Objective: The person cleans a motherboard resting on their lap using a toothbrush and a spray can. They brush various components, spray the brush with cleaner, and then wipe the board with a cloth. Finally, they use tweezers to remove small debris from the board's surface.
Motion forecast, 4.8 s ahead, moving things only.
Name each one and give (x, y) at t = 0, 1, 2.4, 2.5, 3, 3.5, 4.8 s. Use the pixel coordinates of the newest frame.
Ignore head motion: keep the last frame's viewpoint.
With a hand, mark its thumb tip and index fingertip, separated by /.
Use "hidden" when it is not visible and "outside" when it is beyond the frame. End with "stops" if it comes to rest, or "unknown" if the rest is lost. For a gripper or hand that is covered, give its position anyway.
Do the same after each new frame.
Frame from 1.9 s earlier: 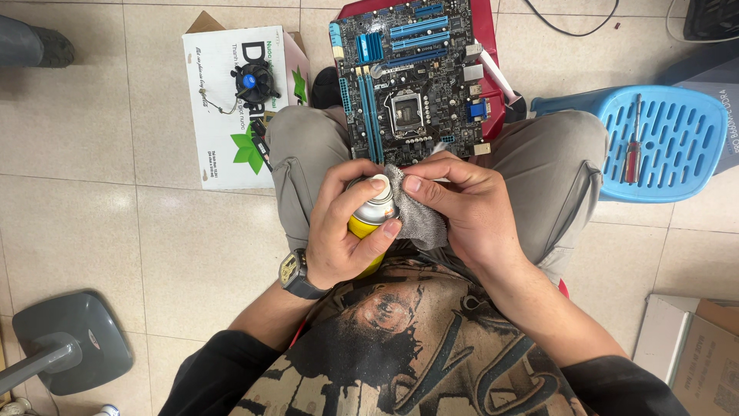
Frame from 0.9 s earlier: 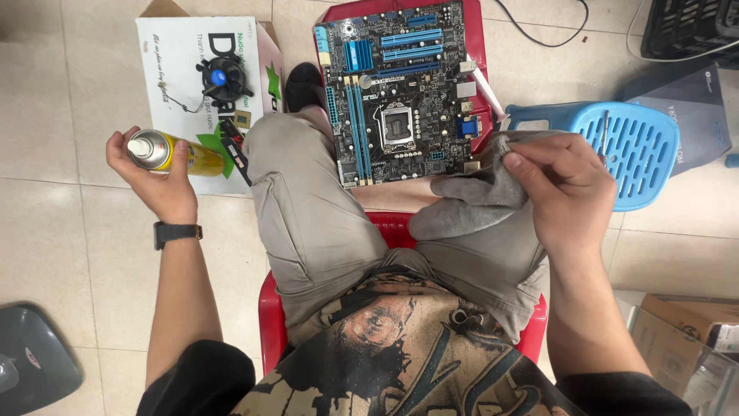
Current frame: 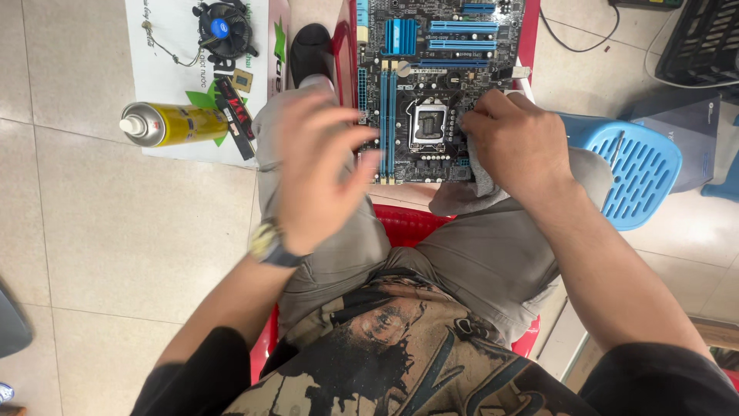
grey cloth: (468, 185) (476, 178) (473, 173) (470, 173) (473, 168) (468, 166) (472, 162)
black and blue motherboard: (436, 88) (436, 93) (431, 97) (430, 97) (428, 99) stops
left hand: (369, 150)/(364, 132) (455, 125)/(452, 113) (451, 119)/(450, 115) (450, 120)/(449, 114) (448, 120)/(449, 110) (450, 125)/(447, 104) (443, 113)/(447, 119)
right hand: (494, 121)/(476, 133) (485, 130)/(486, 125) (492, 133)/(492, 132) (497, 130)/(494, 132) (495, 124)/(483, 120) (491, 121)/(474, 121) (493, 129)/(482, 124)

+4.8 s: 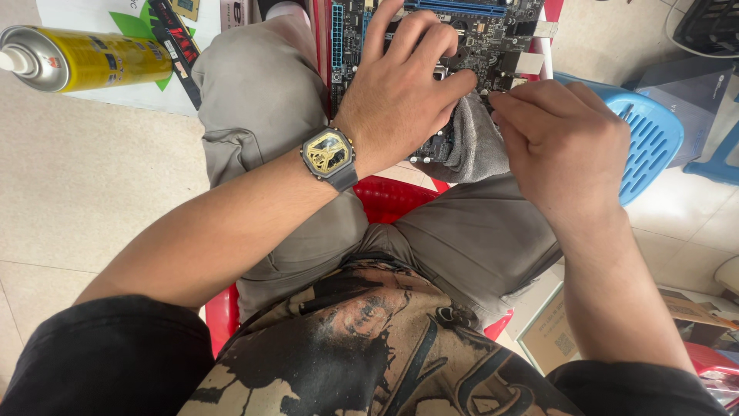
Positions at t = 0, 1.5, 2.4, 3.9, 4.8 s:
left hand: (444, 78)/(450, 88) (447, 87)/(449, 76) (446, 82)/(447, 81) (450, 90)/(456, 68) (452, 105)/(459, 68)
right hand: (504, 105)/(491, 98) (488, 99)/(477, 93) (503, 92)/(483, 89) (512, 94)/(496, 108) (500, 135)/(517, 120)

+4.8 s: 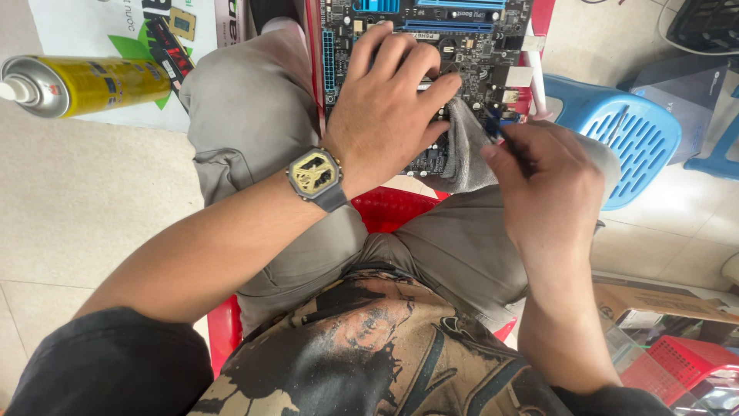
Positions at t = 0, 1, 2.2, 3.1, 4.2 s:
grey cloth: (468, 153) (465, 127) (463, 125) (527, 124) hidden
black and blue motherboard: (413, 74) (409, 82) (408, 84) (426, 49) outside
black tweezers: (494, 129) (469, 155) (466, 140) outside outside
white and pink toothbrush: (537, 79) (537, 79) (537, 79) (537, 79) outside
left hand: (441, 119)/(445, 85) (450, 146)/(447, 106) (452, 146)/(445, 104) (467, 118)/(465, 91) (455, 38)/(438, 26)
right hand: (490, 147)/(506, 132) (455, 156)/(470, 150) (464, 149)/(471, 159) outside/(662, 4) outside

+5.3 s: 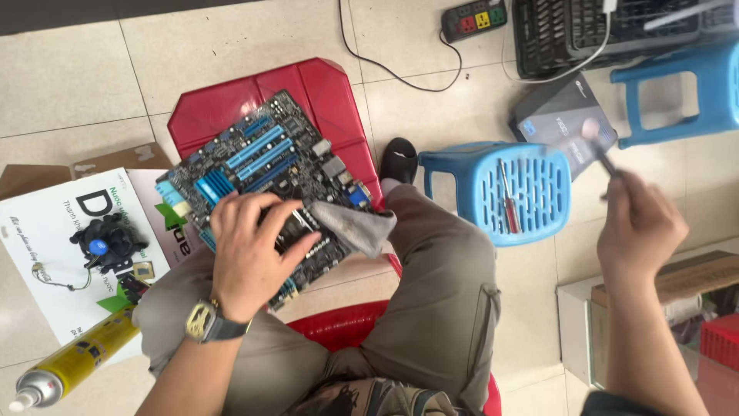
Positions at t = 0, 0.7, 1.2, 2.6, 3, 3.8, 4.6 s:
grey cloth: (358, 226) (356, 243) (344, 231) (331, 227) (316, 224) (328, 229) (313, 217)
black tweezers: (607, 164) (537, 152) (346, 207) (358, 201) (338, 218) (355, 205) (343, 234)
white and pink toothbrush: (572, 141) (516, 193) stops
left hand: (321, 238)/(296, 204) (318, 237)/(288, 195) (306, 176)/(298, 166) (313, 192)/(281, 141) stops
right hand: (621, 183)/(605, 182) (546, 164)/(546, 163) (361, 204)/(367, 198) (330, 202)/(330, 214) (316, 213)/(315, 210) (327, 205)/(329, 217) (320, 224)/(322, 217)

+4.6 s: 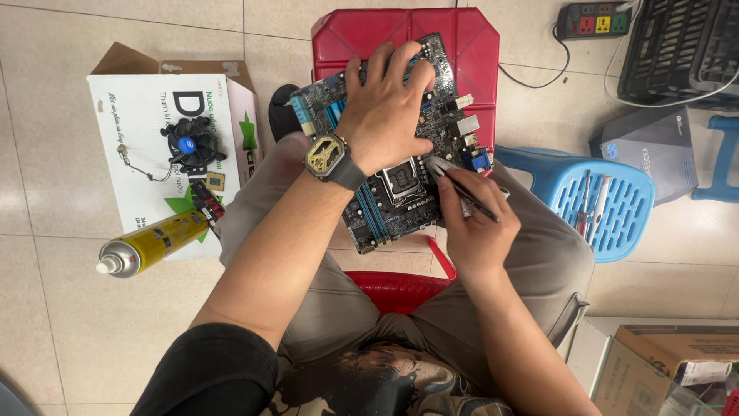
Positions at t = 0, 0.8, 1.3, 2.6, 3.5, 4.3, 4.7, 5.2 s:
grey cloth: (442, 171) (442, 170) (444, 170) (470, 175) (468, 177) (466, 177) (450, 167) (450, 191)
black tweezers: (469, 195) (473, 195) (476, 195) (456, 202) (455, 200) (461, 201) (467, 198) (460, 182)
left hand: (425, 150)/(424, 89) (420, 140)/(407, 52) (415, 138)/(407, 54) (414, 138)/(403, 61) stops
right hand: (446, 180)/(452, 173) (447, 180)/(455, 171) (449, 180)/(457, 171) (441, 177)/(440, 178) (436, 178)/(438, 177) (447, 178)/(448, 177) (444, 180)/(446, 176) (440, 168)/(437, 169)

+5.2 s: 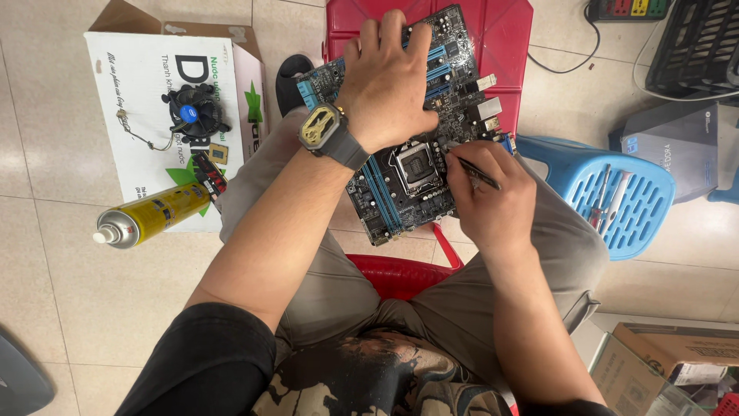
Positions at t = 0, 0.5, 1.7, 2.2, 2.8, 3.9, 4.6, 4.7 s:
grey cloth: (465, 181) (463, 207) (468, 195) (456, 196) (462, 195) hidden hidden hidden
black tweezers: (476, 172) (491, 167) (503, 150) (492, 171) (504, 162) (475, 172) (456, 164) (449, 172)
left hand: (434, 120)/(423, 39) (449, 145)/(437, 29) (449, 147)/(431, 35) (450, 152)/(432, 39) (449, 153)/(430, 41) (446, 155)/(432, 47) (436, 135)/(432, 48) (441, 139)/(432, 47)
right hand: (455, 155)/(452, 156) (468, 157)/(468, 154) (465, 152)/(468, 160) (463, 161)/(459, 175) (469, 156)/(466, 157) (457, 162)/(455, 166) (443, 159)/(450, 173) (441, 163)/(440, 165)

